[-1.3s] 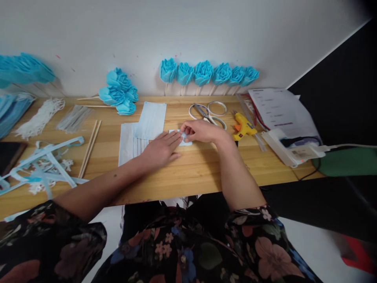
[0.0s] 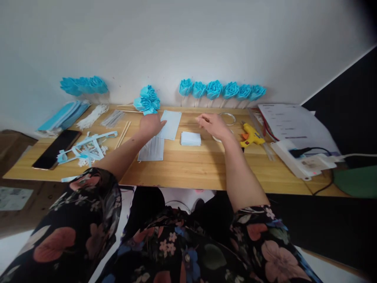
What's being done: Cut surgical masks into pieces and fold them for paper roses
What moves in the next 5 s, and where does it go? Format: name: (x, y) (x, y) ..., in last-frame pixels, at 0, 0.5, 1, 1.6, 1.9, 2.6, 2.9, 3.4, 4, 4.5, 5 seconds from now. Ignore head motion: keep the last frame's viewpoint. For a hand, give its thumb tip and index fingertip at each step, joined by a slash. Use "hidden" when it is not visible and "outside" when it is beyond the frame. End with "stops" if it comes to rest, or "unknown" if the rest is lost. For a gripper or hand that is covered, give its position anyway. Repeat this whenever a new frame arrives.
light blue pleated mask sheet: (169, 124) (168, 112) (182, 120) (181, 121) (182, 124) (179, 114) (179, 113) (175, 112) (178, 112) (184, 117) (177, 119)
left hand: (165, 122)/(158, 123) (167, 108)/(163, 112) (178, 111)/(175, 109) (176, 110)/(171, 119) (172, 111)/(169, 119) (171, 111)/(177, 115) (174, 115)/(175, 119) (168, 108)/(170, 111) (174, 120)/(174, 110) (177, 129)/(180, 129) (168, 113)/(167, 117)
right hand: (195, 120)/(197, 126) (192, 112)/(190, 119) (187, 115)/(186, 119) (192, 111)/(196, 122) (195, 110)/(201, 122) (191, 111)/(193, 122) (190, 113)/(194, 124) (185, 119)/(186, 117) (189, 114)/(191, 110) (194, 111)/(194, 110) (200, 105)/(194, 118)

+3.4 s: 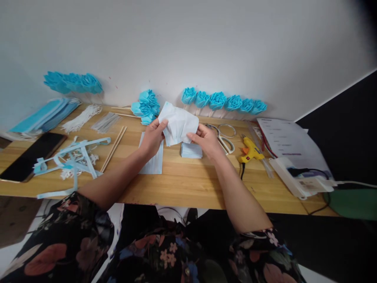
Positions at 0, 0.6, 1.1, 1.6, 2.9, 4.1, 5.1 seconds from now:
light blue pleated mask sheet: (178, 124) (182, 124) (189, 132) (181, 133) (181, 136) (186, 135) (182, 139)
left hand: (170, 119)/(172, 120) (176, 131)/(175, 119) (180, 143)/(181, 142) (171, 124)/(168, 127) (170, 119)/(166, 128) (181, 137)/(184, 133) (175, 126)/(171, 136)
right hand: (188, 132)/(188, 128) (193, 126)/(194, 121) (198, 124)/(197, 121) (206, 120)/(196, 130) (205, 120)/(198, 126) (190, 130)/(189, 128) (187, 132)/(189, 138)

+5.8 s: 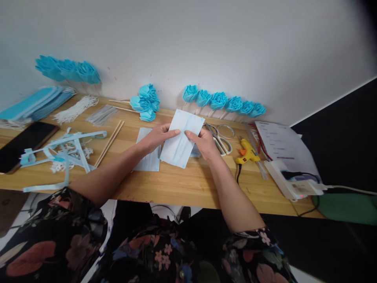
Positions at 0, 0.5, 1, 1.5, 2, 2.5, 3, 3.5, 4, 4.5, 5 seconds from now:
left hand: (182, 131)/(181, 133) (178, 128)/(177, 131) (181, 130)/(179, 133) (184, 139)/(182, 137) (183, 138)/(181, 137) (182, 132)/(178, 135) (181, 128)/(179, 132) (182, 133)/(180, 131) (178, 127)/(177, 128) (182, 134)/(181, 131) (181, 133)/(180, 132)
right hand: (185, 131)/(183, 130) (188, 129)/(187, 132) (185, 131)/(184, 133) (190, 127)/(188, 129) (196, 122)/(192, 129) (185, 131)/(185, 136) (186, 130)/(186, 136) (186, 130)/(185, 134) (188, 129)/(187, 134) (189, 127)/(187, 135) (190, 127)/(191, 136)

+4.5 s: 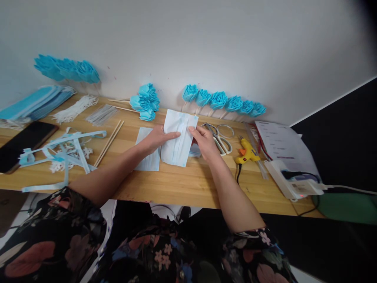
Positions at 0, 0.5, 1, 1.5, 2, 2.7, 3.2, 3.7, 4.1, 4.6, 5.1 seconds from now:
light blue pleated mask sheet: (178, 138) (178, 137) (177, 136) (178, 137) (177, 135) (179, 138) (179, 139) (182, 140) (181, 140) (181, 141) (195, 129)
left hand: (182, 134)/(181, 131) (181, 133)/(180, 132) (180, 131)/(179, 129) (181, 132)/(179, 131) (179, 130)/(178, 131) (181, 131)/(180, 132) (182, 132)/(181, 132) (181, 131)/(181, 130) (179, 129)/(181, 128) (182, 132)/(182, 133) (184, 140)/(182, 140)
right hand: (189, 127)/(187, 134) (190, 126)/(191, 135) (198, 120)/(190, 132) (186, 129)/(187, 137) (188, 127)/(191, 136) (185, 131)/(185, 136) (185, 130)/(185, 134) (184, 131)/(184, 135) (186, 130)/(187, 135) (183, 130)/(184, 137) (199, 121)/(199, 120)

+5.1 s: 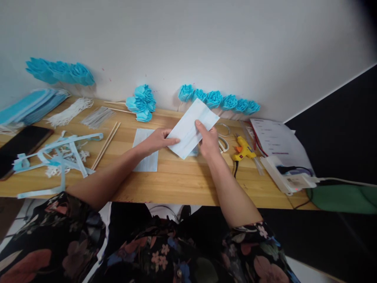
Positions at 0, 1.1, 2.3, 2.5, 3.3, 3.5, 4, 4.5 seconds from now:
light blue pleated mask sheet: (192, 128) (180, 138) (176, 138) (177, 138) stops
left hand: (181, 140)/(180, 140) (165, 114)/(177, 124) (176, 129)/(174, 128) (177, 129)/(175, 128) (177, 129)/(176, 131) stops
right hand: (195, 121)/(195, 120) (184, 130)/(183, 131) (188, 126)/(189, 131) (188, 125)/(189, 131) (181, 132)/(180, 132) stops

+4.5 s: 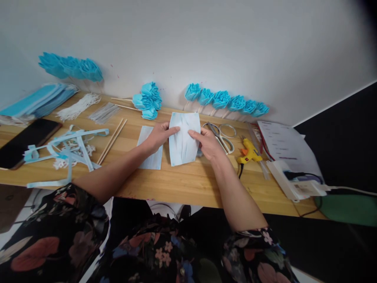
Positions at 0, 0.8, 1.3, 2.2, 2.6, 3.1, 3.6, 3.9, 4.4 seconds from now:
light blue pleated mask sheet: (184, 138) (183, 139) (187, 139) (186, 138) (184, 139) (190, 138) (182, 120) (182, 118) (178, 139)
left hand: (182, 129)/(180, 130) (185, 132)/(182, 133) (184, 128)/(179, 136) (184, 129)/(180, 133) (186, 131)/(185, 135) (189, 148)/(185, 146) (167, 111)/(166, 109) (162, 105)/(172, 105) (180, 137)/(183, 131)
right hand: (187, 131)/(187, 131) (184, 133)/(184, 133) (185, 132)/(184, 130) (187, 131)/(185, 130) (188, 128)/(186, 130) (203, 120)/(204, 123) (203, 122)/(204, 124) (195, 125)/(196, 124) (211, 116)/(191, 127)

